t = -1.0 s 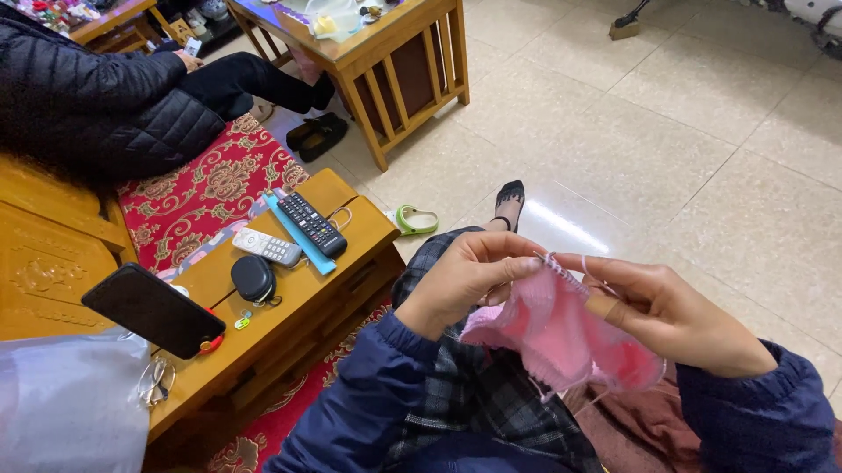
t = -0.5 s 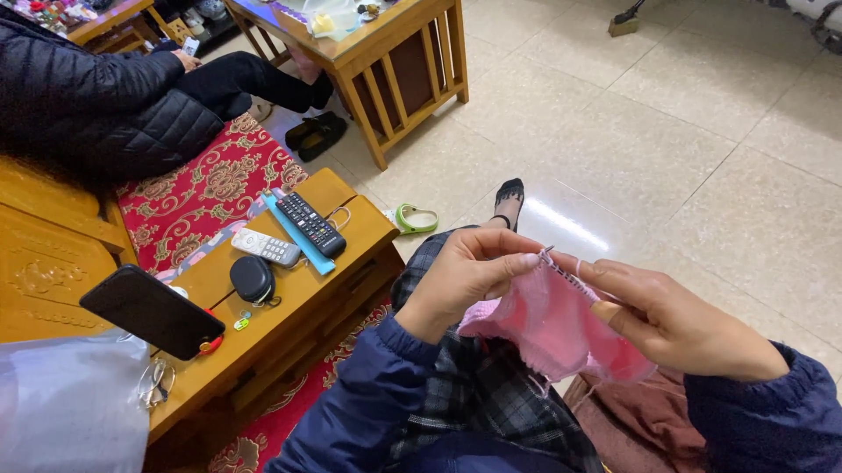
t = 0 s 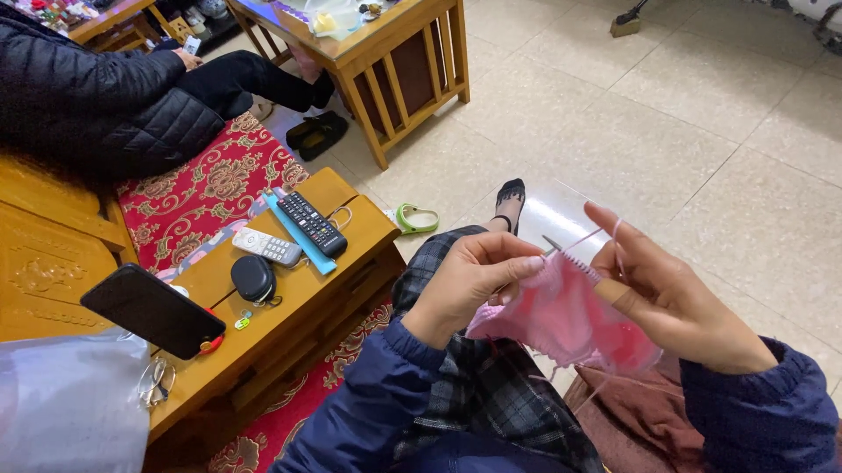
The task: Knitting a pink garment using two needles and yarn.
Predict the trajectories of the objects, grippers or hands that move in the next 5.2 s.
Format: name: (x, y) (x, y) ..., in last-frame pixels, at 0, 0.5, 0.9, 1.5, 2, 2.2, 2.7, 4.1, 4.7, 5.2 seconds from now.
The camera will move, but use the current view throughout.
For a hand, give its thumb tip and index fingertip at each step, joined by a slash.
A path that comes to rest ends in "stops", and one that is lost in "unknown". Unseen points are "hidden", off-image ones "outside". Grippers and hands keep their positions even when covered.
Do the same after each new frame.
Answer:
pink knitting on metal needles: (559, 313) (573, 331) (572, 333) (568, 323) (564, 317) (557, 313) (549, 311) (549, 309) (541, 298) (533, 313)
left hand: (539, 265)/(540, 260) (539, 278)/(560, 267) (544, 283)/(562, 270) (532, 264)/(541, 253) (533, 260)/(537, 254) (527, 262)/(537, 229) (519, 255)/(523, 233) (540, 254)/(537, 239) (531, 249)/(520, 234) (524, 262)/(519, 249)
right hand: (601, 285)/(588, 207) (608, 285)/(576, 216) (605, 287)/(573, 220) (601, 290)/(571, 221) (603, 283)/(612, 185) (599, 282)/(611, 185) (588, 290)/(607, 214) (561, 284)/(617, 214) (546, 294)/(594, 229) (687, 248)/(677, 239)

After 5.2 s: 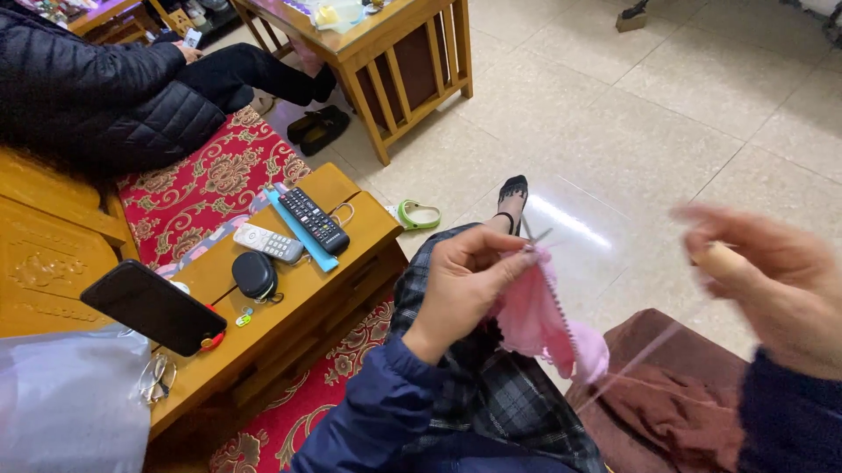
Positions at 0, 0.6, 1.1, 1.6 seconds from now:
pink knitting on metal needles: (542, 315) (545, 322) (539, 321) (539, 348)
left hand: (534, 263)/(529, 249) (546, 274)/(535, 267) (536, 270)/(528, 258) (554, 290)/(556, 275)
right hand: (701, 251)/(690, 241) (650, 261)/(638, 241) (573, 261)/(570, 232) (544, 312)/(536, 247)

